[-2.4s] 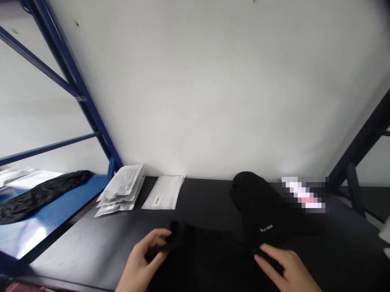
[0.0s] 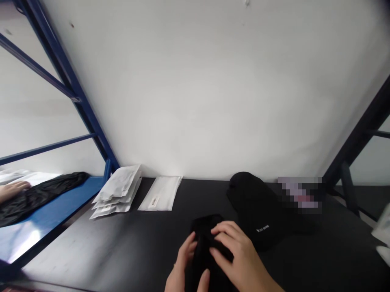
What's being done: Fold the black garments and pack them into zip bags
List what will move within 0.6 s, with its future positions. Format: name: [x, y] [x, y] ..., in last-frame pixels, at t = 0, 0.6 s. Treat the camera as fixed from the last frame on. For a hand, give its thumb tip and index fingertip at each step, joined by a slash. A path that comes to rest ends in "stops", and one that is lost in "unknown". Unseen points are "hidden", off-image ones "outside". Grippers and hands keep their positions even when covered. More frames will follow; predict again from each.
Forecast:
left hand: [197, 266]/[190, 232] outside/[215, 261]
right hand: [217, 245]/[211, 247] [209, 227]/[208, 231]

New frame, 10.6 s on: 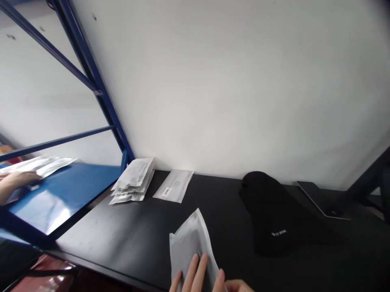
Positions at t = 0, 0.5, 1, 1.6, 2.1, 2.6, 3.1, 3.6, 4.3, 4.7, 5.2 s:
black garment with white logo: [275, 214] [275, 214] [275, 214] [272, 220] [237, 241] [234, 246] [227, 234] [239, 232] [240, 238] stops

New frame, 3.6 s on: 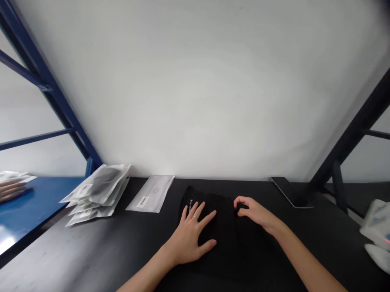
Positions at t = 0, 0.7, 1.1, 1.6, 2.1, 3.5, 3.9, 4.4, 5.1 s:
black garment with white logo: [221, 235] [221, 241] [223, 242] [223, 242] [225, 241] [224, 242] [221, 247] [215, 253] [209, 262]
left hand: [212, 243]/[216, 212] [212, 282]/[226, 233] [214, 261]/[232, 255] [211, 261]/[230, 262] [219, 258]/[229, 232] [198, 266]/[211, 229] [177, 270]/[180, 273] unknown
right hand: [237, 214]/[236, 209] [229, 219]/[232, 221] [232, 227]/[236, 225] [233, 222]/[235, 220] [235, 211]/[240, 213] [249, 226]/[243, 221] [258, 278]/[250, 284] unknown

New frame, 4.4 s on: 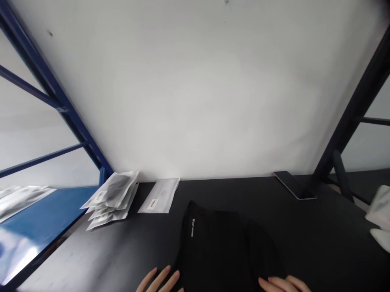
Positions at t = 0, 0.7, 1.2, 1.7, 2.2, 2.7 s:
black garment with white logo: [223, 245] [217, 254] stops

